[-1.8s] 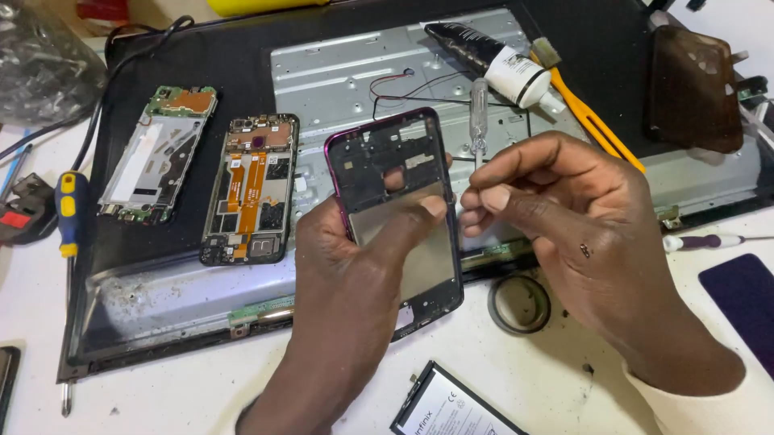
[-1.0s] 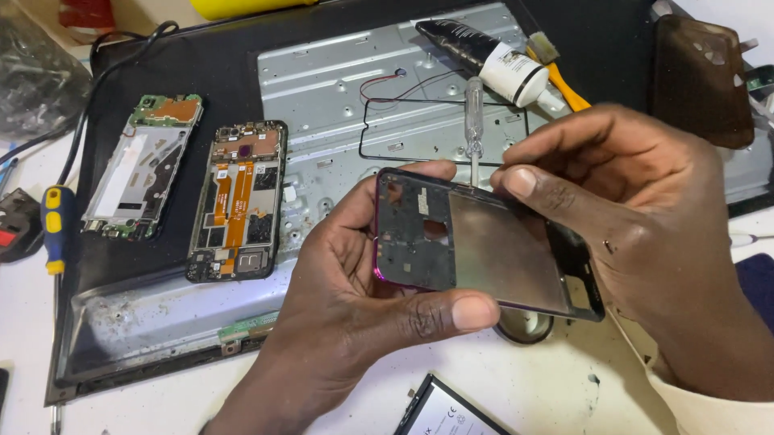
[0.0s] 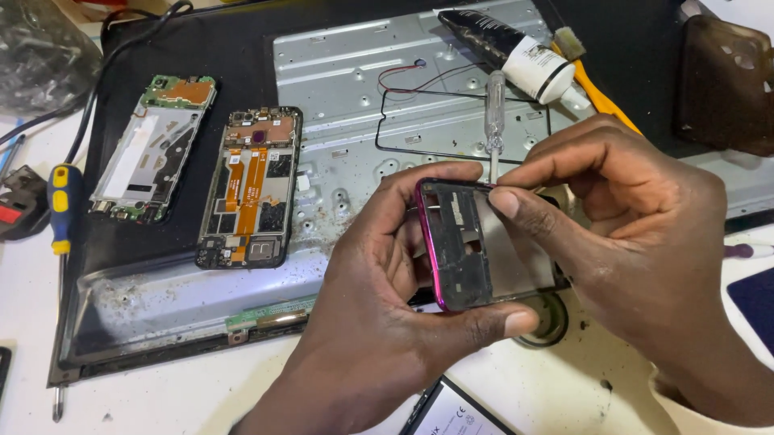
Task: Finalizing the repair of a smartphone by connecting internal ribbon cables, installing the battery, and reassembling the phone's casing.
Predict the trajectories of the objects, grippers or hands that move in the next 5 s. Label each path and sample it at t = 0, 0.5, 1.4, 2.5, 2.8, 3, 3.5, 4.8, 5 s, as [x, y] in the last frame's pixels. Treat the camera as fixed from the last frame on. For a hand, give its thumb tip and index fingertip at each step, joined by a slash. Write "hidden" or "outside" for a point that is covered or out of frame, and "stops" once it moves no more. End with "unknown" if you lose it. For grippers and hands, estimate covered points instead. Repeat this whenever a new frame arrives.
black phone midframe with purple rim and metal plate: [486, 244] [487, 246] [493, 251] [465, 281] [463, 284] [457, 277] stops
left hand: [534, 315]/[476, 178] [535, 314]/[481, 182] [542, 322]/[488, 185] [435, 230]/[437, 227] [443, 230]/[424, 220] [434, 225]/[414, 204] [436, 229]/[432, 219] [428, 229]/[444, 225] [436, 230]/[444, 222]
right hand: [495, 194]/[513, 184] [492, 198]/[512, 186] [497, 198]/[518, 201] [457, 233]/[470, 222] [452, 237]/[467, 229] [446, 238]/[459, 228] [453, 230]/[467, 225] [457, 220]/[470, 214] [460, 217]/[466, 215]

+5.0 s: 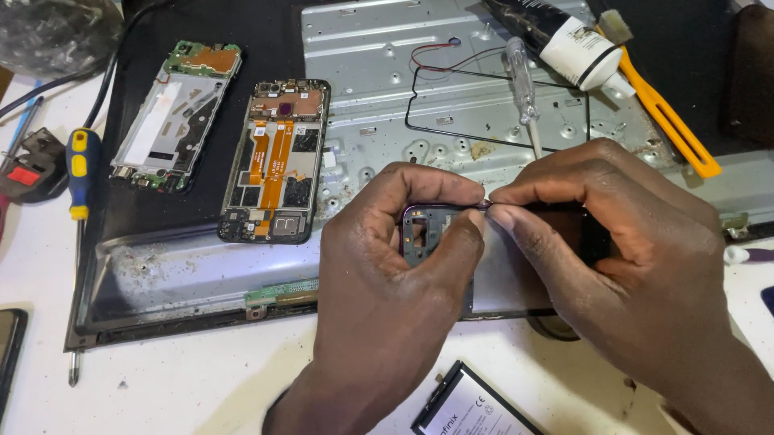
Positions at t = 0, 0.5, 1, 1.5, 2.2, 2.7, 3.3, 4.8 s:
black phone midframe with purple rim and metal plate: [496, 262] [503, 263] [504, 268] [516, 276] [500, 270] [494, 274] [503, 269] [484, 253]
left hand: [473, 214]/[482, 206] [486, 212]/[496, 210] [488, 213]/[497, 223] [492, 216]/[500, 228] [481, 214]/[490, 230] [482, 223]/[489, 231] [483, 214]/[491, 220] [445, 199]/[468, 212]
right hand: [501, 202]/[507, 200] [526, 201]/[524, 194] [524, 210]/[523, 211] [525, 223]/[516, 231] [505, 229]/[507, 214] [507, 229]/[507, 223] [511, 219]/[509, 226] [514, 204]/[524, 182]

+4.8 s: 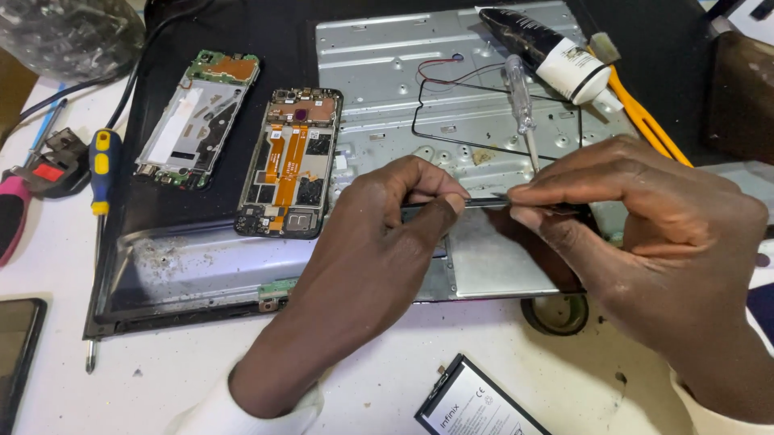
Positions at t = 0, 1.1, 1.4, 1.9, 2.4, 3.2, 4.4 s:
black phone midframe with purple rim and metal plate: [484, 250] [491, 262] [492, 263] [492, 263] [493, 267] [493, 269] [515, 243]
left hand: [448, 200]/[469, 213] [464, 208]/[480, 225] [463, 211]/[478, 225] [468, 207]/[481, 225] [471, 209]/[481, 233] [472, 209]/[484, 232] [501, 202]/[501, 204]
right hand: [511, 204]/[520, 185] [511, 226]/[543, 215] [510, 225]/[542, 214] [514, 227]/[549, 215] [507, 226]/[554, 232] [520, 213]/[552, 228] [526, 198]/[587, 196]

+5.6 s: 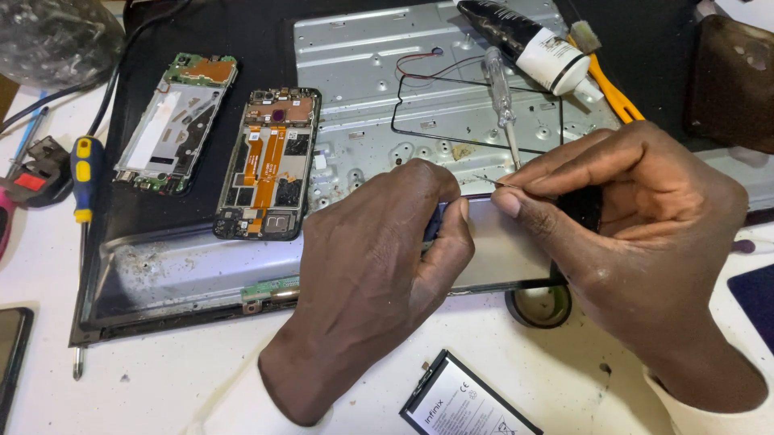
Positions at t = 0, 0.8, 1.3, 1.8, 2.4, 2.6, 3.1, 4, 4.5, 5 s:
black phone midframe with purple rim and metal plate: [493, 244] [456, 225] [462, 231] [440, 237] [463, 211] [466, 214] [431, 241] [490, 153] [483, 157] [528, 117]
open phone body with orange ribbon cables: [269, 164] [269, 164] [269, 164] [269, 164] [269, 164] [269, 164] [269, 164] [284, 159] [304, 166] [334, 148]
tiny thin flex cable: [487, 180] [498, 148] hidden hidden hidden hidden hidden hidden hidden hidden
left hand: [458, 205]/[447, 202] [441, 186]/[443, 185] [446, 195]/[446, 184] [408, 177]/[408, 177] [402, 165]/[409, 174] [410, 162]/[406, 162] [377, 149]/[370, 121] [307, 160]/[221, 108] [333, 180]/[289, 166] [312, 92]/[357, 73]
right hand: [491, 193]/[540, 184] [511, 157]/[512, 142] [565, 138]/[513, 192] [525, 212]/[440, 186] [501, 294]/[460, 126] [502, 293]/[453, 139] [639, 136]/[424, 172] [580, 148]/[499, 137] [571, 153]/[456, 143] [633, 123]/[515, 94]

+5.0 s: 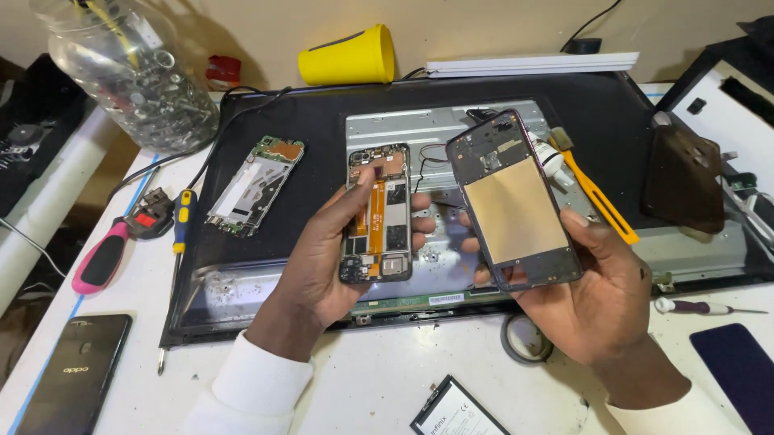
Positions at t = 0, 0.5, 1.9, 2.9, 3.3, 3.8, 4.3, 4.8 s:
black phone midframe with purple rim and metal plate: [512, 202] [441, 263] [449, 308] stops
open phone body with orange ribbon cables: [376, 213] [380, 215] [408, 240] [396, 236] [319, 200] stops
left hand: [370, 179]/[397, 165] [356, 172]/[402, 174] [346, 189]/[447, 200] [336, 185]/[437, 186] [244, 162]/[329, 138] [253, 164]/[348, 144] stops
right hand: [573, 212]/[503, 186] [487, 258]/[477, 209] [505, 295]/[501, 284] [457, 231]/[462, 235] [442, 209]/[425, 202] [407, 215]/[405, 202] [431, 222]/[427, 225] [440, 237]/[433, 226]

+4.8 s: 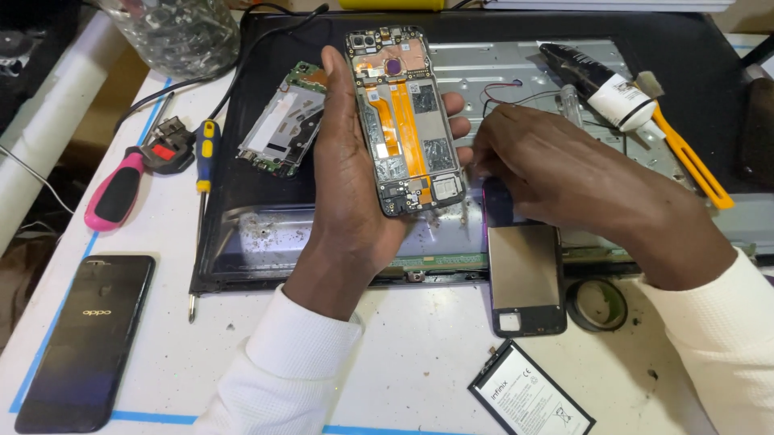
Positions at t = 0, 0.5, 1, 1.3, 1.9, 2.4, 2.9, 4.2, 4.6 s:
open phone body with orange ribbon cables: [406, 122] [410, 125] [420, 128] [417, 129] [408, 129] [390, 122] [395, 125] stops
clear-handled screwdriver: [571, 106] [571, 106] [571, 106] [571, 106] [578, 132] [602, 46] [545, 106] [521, 110] [520, 105]
left hand: [325, 63]/[425, 60] [338, 64]/[424, 67] [361, 61]/[444, 71] [362, 65]/[439, 78] [348, 65]/[425, 71] [324, 64]/[402, 60] [331, 68]/[400, 62] [332, 61]/[402, 60] [337, 63]/[402, 63]
right hand: [501, 186]/[497, 173] [570, 134]/[563, 121] outside outside [569, 130]/[592, 127] [570, 64]/[586, 59] [520, 98]/[544, 72] [486, 86]/[540, 99] [528, 119]/[501, 143]

